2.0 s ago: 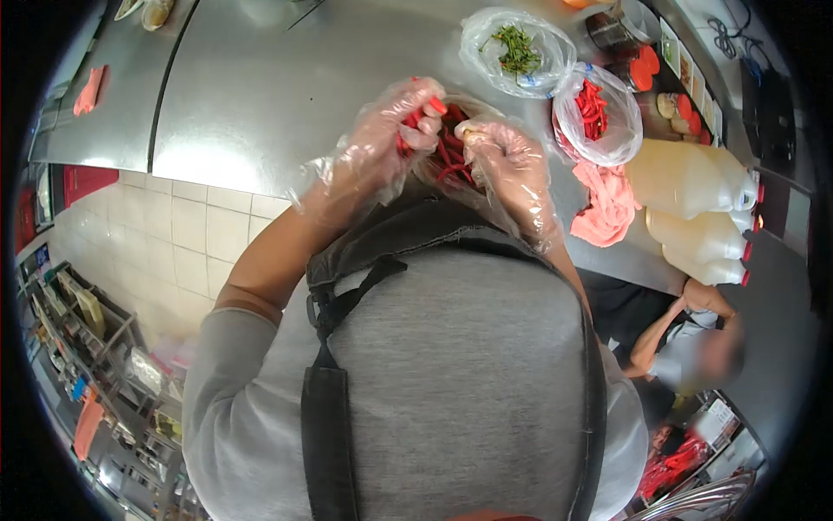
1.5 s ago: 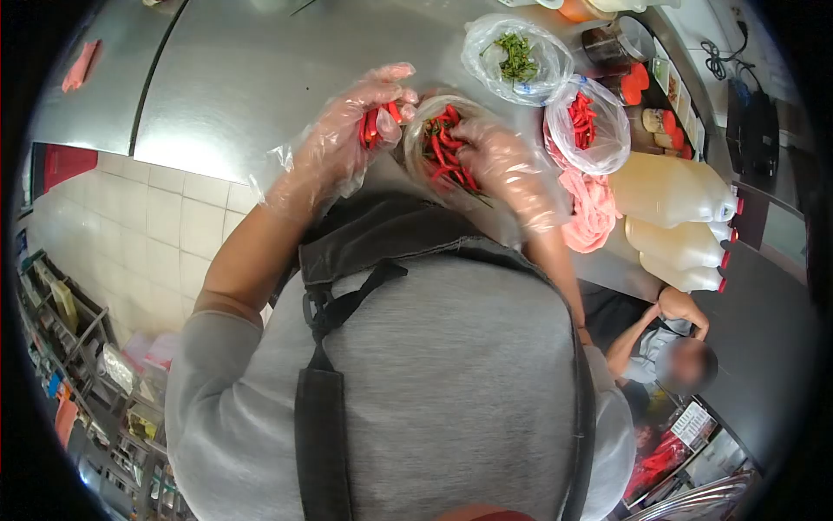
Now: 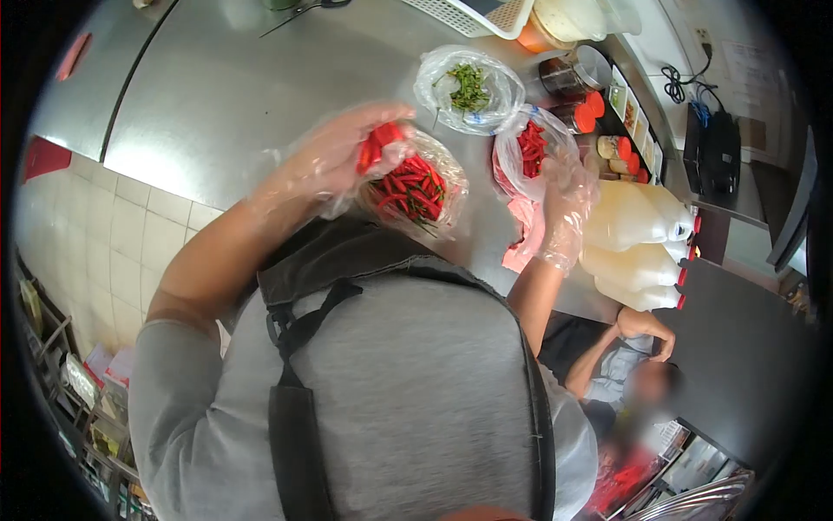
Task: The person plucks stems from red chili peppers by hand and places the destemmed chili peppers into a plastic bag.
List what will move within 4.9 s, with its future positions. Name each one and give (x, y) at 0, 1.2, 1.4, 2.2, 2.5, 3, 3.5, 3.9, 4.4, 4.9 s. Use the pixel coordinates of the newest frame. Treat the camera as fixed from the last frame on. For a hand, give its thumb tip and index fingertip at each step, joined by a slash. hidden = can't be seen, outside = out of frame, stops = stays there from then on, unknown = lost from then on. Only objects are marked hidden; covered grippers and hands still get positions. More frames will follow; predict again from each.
plastic bag of green chili stems: (469, 89) (466, 80) (468, 77) (386, 68) (378, 69) stops
plastic bag of red chilies with stems: (414, 186) (414, 186) (414, 186) (414, 186) (414, 186) (407, 175) (402, 172) (395, 180) (394, 189) (400, 187)
plastic bag of destemmed red chilies: (534, 150) (531, 177) stops
left hand: (394, 103)/(409, 112) (431, 69)/(429, 51) (432, 56)/(427, 39) (330, 62)/(327, 58) (353, 159)/(346, 139) (383, 161)/(377, 149) (359, 141)/(357, 134) (352, 128)/(360, 127) (370, 135)/(360, 117) (369, 138)/(374, 137)
right hand: (549, 160)/(567, 147) (437, 131)/(432, 118) (434, 133)/(433, 124) (440, 105)/(428, 80) (449, 192)/(469, 172) (463, 172)/(460, 175) (470, 170)/(462, 159) (457, 162)/(449, 152) (454, 157)/(466, 136) (451, 150)/(442, 139)

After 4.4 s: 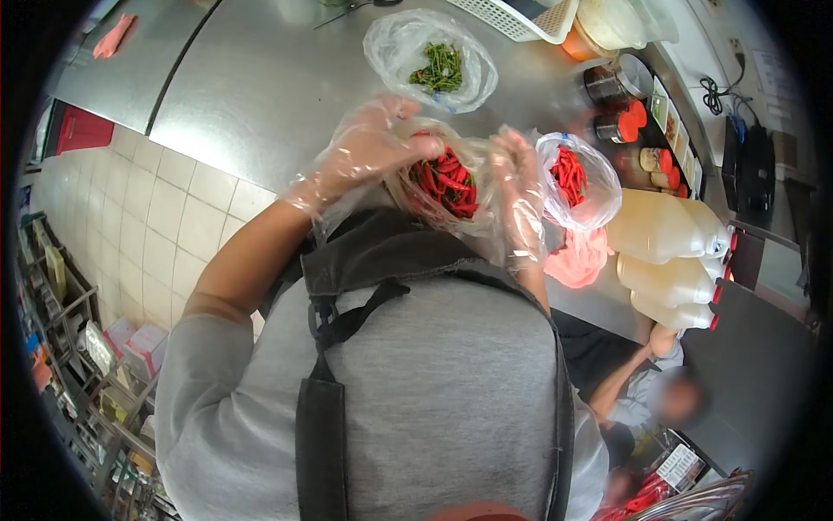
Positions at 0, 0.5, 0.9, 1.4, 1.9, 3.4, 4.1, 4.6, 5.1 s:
handful of red chilies: hidden hidden hidden hidden hidden hidden (441, 102) (479, 129) (461, 162)
left hand: (423, 123)/(414, 107) (422, 127)/(426, 128) (418, 135)/(418, 121) (416, 135)/(415, 130) (414, 113)/(412, 106) (419, 133)/(413, 127) (445, 103)/(444, 102) (484, 133)/(489, 133) (462, 166)/(454, 160)
right hand: (503, 152)/(515, 133) (500, 147)/(491, 137) (486, 144)/(492, 106) (456, 153)/(450, 138) (461, 148)/(453, 134) (454, 153)/(451, 145) (468, 141)/(463, 125) (493, 164)/(485, 156) (462, 75)/(457, 51)

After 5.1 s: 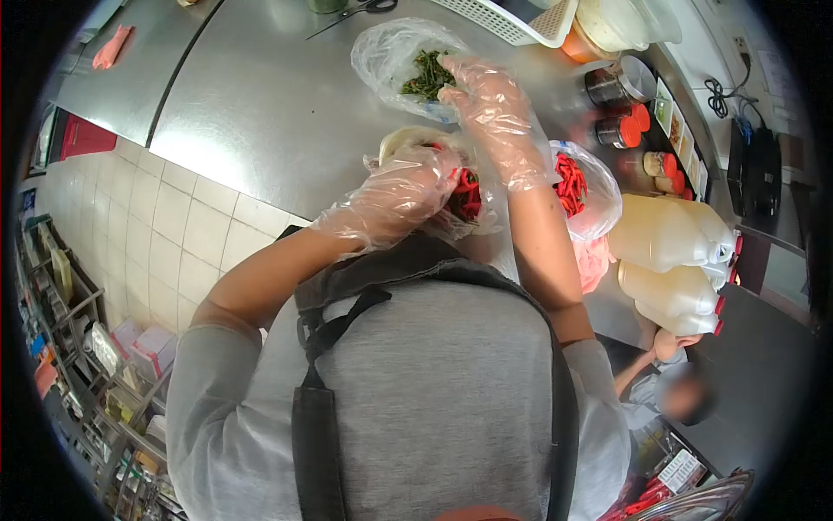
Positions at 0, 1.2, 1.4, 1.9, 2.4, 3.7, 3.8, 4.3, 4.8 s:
handful of red chilies: (454, 175) (435, 172) (437, 169) (451, 179) (443, 163) (446, 143) (445, 145) (417, 133) (410, 154)
left hand: (455, 180)/(447, 173) (440, 180)/(434, 171) (438, 172)/(434, 165) (458, 162)/(465, 171) (444, 151)/(449, 150) (468, 152)/(463, 142) (472, 155)/(467, 155) (449, 136)/(448, 141) (428, 125)/(435, 138)
right hand: (453, 85)/(448, 60) (447, 188)/(444, 169) (445, 179)/(444, 162) (473, 176)/(475, 163) (477, 184)/(471, 161) (466, 171)/(456, 165) (462, 177)/(454, 171) (450, 164)/(441, 152) (442, 161)/(433, 150)

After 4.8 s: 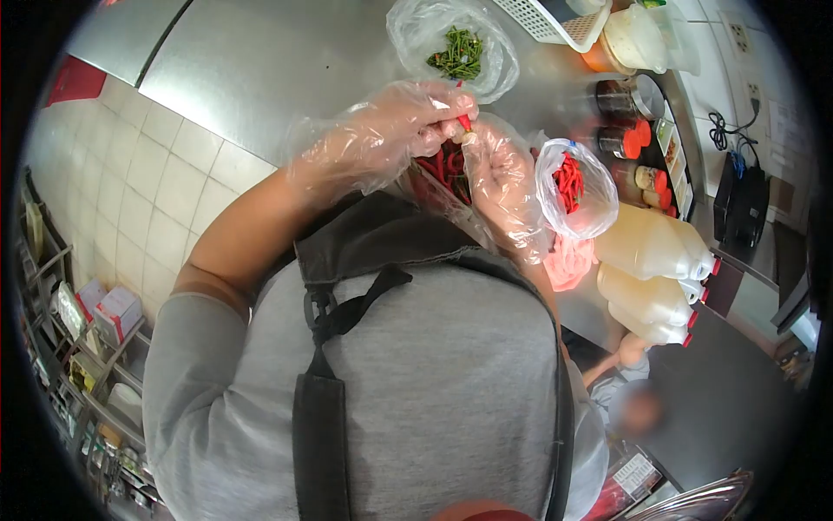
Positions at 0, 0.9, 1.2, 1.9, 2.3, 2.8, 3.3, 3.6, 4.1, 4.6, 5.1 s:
handful of red chilies: (439, 125) (401, 124) (421, 139) (455, 160) (423, 143) (406, 138) (434, 157) (449, 156) (462, 152) (450, 162) (444, 183)
left hand: (465, 100)/(467, 114) (423, 90)/(438, 86) (453, 116)/(463, 120) (489, 175)/(489, 173) (461, 120)/(467, 122) (437, 110)/(440, 103) (466, 148)/(463, 138) (477, 166)/(476, 154) (490, 166)/(492, 153) (480, 143)/(477, 148) (478, 157)/(468, 164)
right hand: (468, 138)/(460, 126) (473, 137)/(469, 121) (500, 153)/(494, 147) (501, 165)/(501, 156) (517, 87)/(525, 72) (442, 148)/(446, 133) (501, 173)/(497, 170) (501, 172)/(497, 166) (483, 168)/(475, 168) (608, 125)/(617, 76) unknown

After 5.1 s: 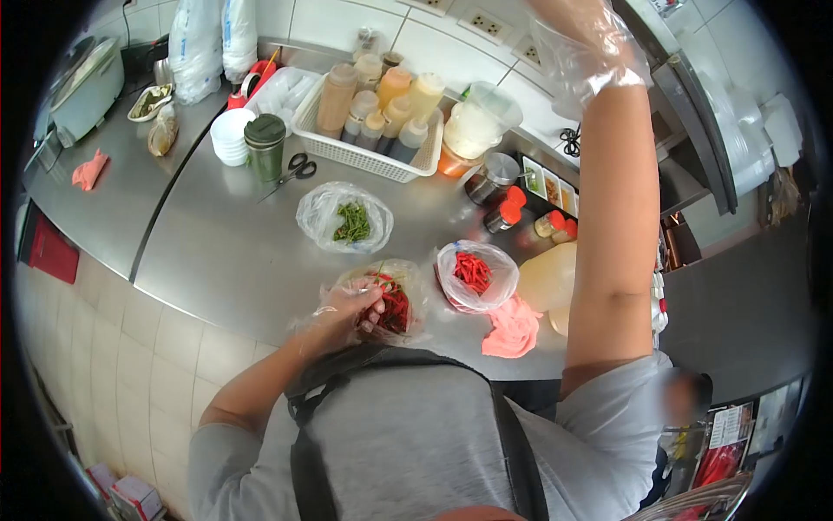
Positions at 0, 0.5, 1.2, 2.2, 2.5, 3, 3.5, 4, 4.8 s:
handful of red chilies: (367, 313) (369, 303) (365, 290) (356, 292) (351, 297) (333, 288) (311, 281) (322, 293) (356, 287)
red chili pepper: hidden hidden (373, 269) (374, 276) (370, 285) (345, 277) (320, 270) hidden hidden
left hand: (379, 287)/(377, 294) (379, 281)/(377, 291) (373, 265)/(372, 279) (375, 272)/(364, 292) (368, 270)/(366, 288) (350, 280)/(356, 277) (313, 257)/(331, 260) (321, 266)/(334, 282) (376, 274)/(376, 281)
right hand: outside (472, 64)/(469, 10) (383, 267)/(378, 259) (380, 267)/(375, 264) (377, 266)/(376, 263) (358, 262)/(354, 260) (365, 220)/(345, 200) (377, 294)/(370, 284) (383, 293)/(385, 294)

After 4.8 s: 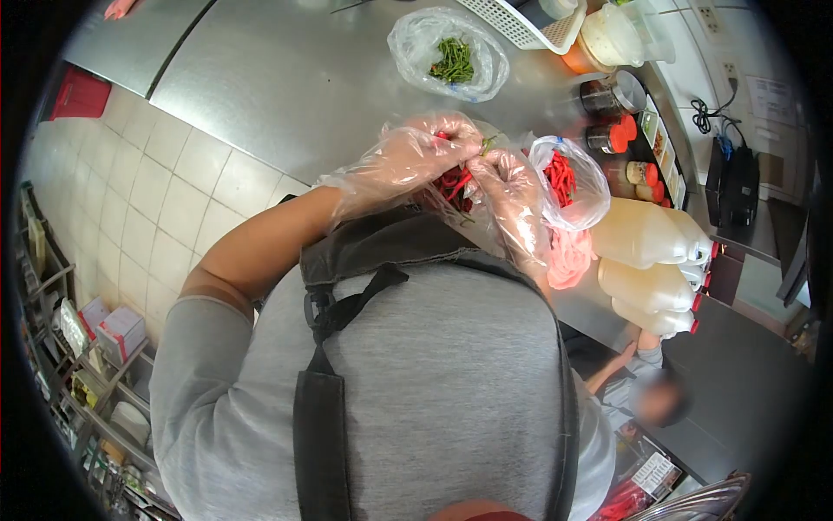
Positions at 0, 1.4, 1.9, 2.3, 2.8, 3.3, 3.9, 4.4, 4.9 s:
handful of red chilies: (441, 139) (437, 140) (444, 142) (409, 142) (403, 133) (440, 135) (414, 126) (398, 125) (415, 152)
red chili pepper: hidden (495, 176) (468, 149) hidden hidden hidden hidden hidden hidden
red chili pepper: hidden hidden hidden hidden hidden (456, 144) (440, 117) (428, 116) hidden
left hand: (477, 133)/(471, 142) (472, 160)/(459, 170) (471, 159)/(472, 158) (444, 119)/(459, 126) (429, 102)/(422, 124) (472, 150)/(473, 146) (431, 93)/(436, 113) (413, 76)/(424, 102) (451, 108)/(448, 135)
right hand: (471, 160)/(470, 162) (513, 160)/(511, 149) (488, 158)/(489, 149) (503, 46)/(514, 14) (472, 161)/(463, 151) (478, 165)/(468, 160) (476, 151)/(465, 138) (449, 143)/(450, 131) (498, 168)/(498, 155)

